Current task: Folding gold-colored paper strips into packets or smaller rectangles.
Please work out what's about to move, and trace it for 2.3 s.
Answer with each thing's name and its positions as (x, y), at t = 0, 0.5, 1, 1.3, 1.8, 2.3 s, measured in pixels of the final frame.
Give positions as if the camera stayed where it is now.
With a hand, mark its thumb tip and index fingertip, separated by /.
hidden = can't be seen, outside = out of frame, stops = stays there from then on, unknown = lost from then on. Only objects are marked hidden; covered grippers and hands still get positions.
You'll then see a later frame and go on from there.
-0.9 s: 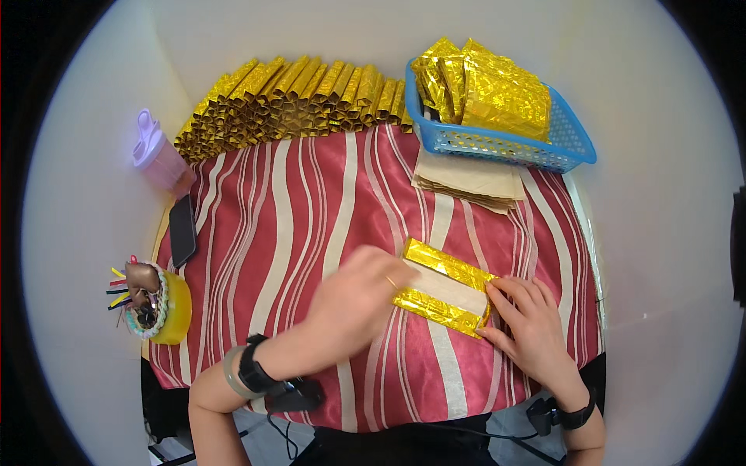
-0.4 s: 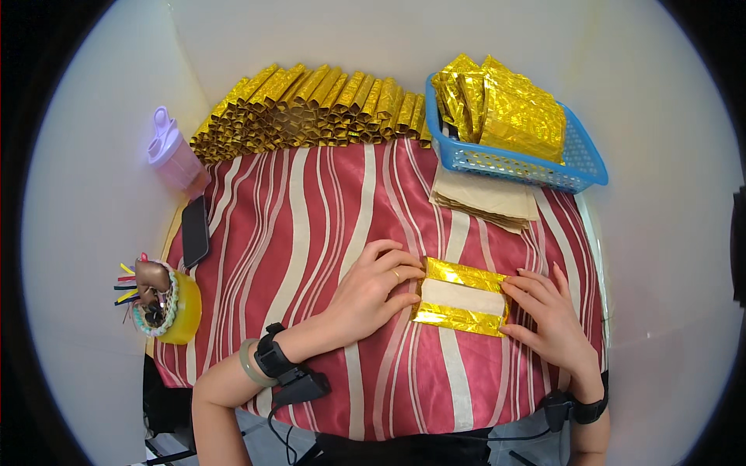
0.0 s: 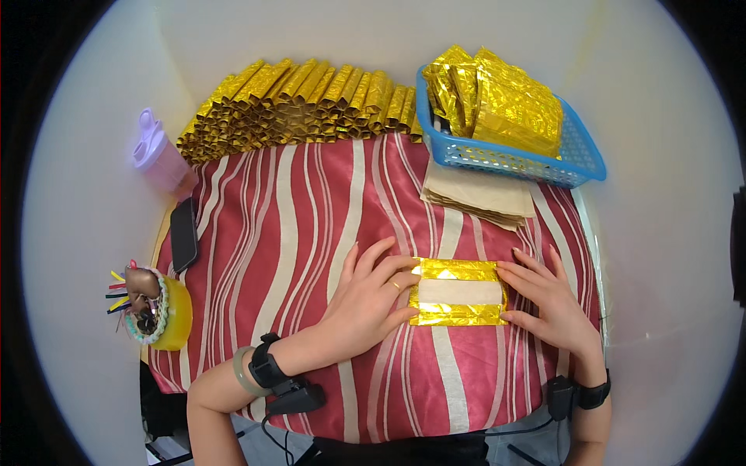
left hand: (410, 315)/(417, 280) (407, 333)/(405, 322) (406, 334)/(402, 326) (406, 334)/(409, 324) (407, 343)/(406, 331) (404, 340)/(404, 328)
right hand: (506, 320)/(501, 274) (501, 331)/(512, 308) (508, 330)/(504, 319) (504, 330)/(504, 317) (492, 338)/(502, 326) (499, 334)/(498, 322)

